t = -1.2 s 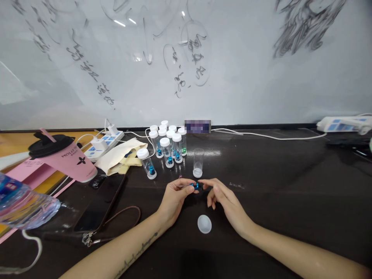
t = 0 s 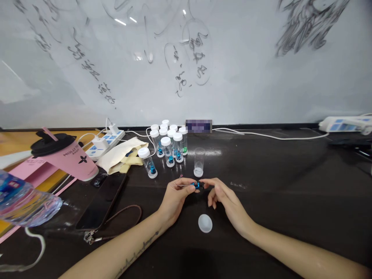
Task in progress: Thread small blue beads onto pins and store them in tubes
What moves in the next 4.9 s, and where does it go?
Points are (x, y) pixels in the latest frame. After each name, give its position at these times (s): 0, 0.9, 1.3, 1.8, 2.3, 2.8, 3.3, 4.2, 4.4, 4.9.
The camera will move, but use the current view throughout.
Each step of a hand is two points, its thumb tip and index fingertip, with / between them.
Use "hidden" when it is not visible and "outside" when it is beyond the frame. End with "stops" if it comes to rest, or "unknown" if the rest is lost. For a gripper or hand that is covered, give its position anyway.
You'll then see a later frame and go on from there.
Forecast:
right hand: (215, 184)/(201, 183) (204, 192)/(204, 196) (206, 189)/(207, 203) (206, 189)/(206, 203) (205, 190)/(207, 205) (207, 189)/(207, 204) (206, 189)/(206, 200) (204, 195)/(204, 191) (208, 189)/(205, 192) (204, 195)/(204, 194)

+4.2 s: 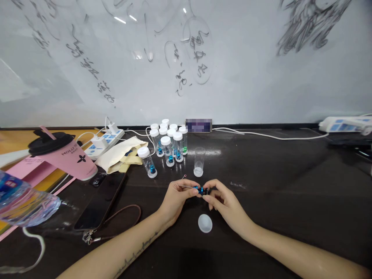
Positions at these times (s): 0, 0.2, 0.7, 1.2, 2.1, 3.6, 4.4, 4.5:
right hand: (204, 195)/(204, 191) (208, 189)/(205, 192) (204, 195)/(204, 193) (206, 189)/(207, 202) (203, 194)/(206, 199) (203, 195)/(206, 198) (203, 196)/(205, 195) (203, 197)/(206, 193)

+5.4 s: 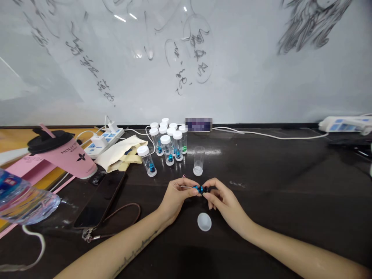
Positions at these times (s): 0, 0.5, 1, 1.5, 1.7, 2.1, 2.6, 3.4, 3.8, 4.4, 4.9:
right hand: (204, 193)/(203, 190) (207, 188)/(206, 200) (208, 186)/(207, 200) (208, 187)/(209, 200) (206, 189)/(206, 194) (208, 187)/(206, 197) (212, 184)/(204, 186) (213, 182)/(204, 184) stops

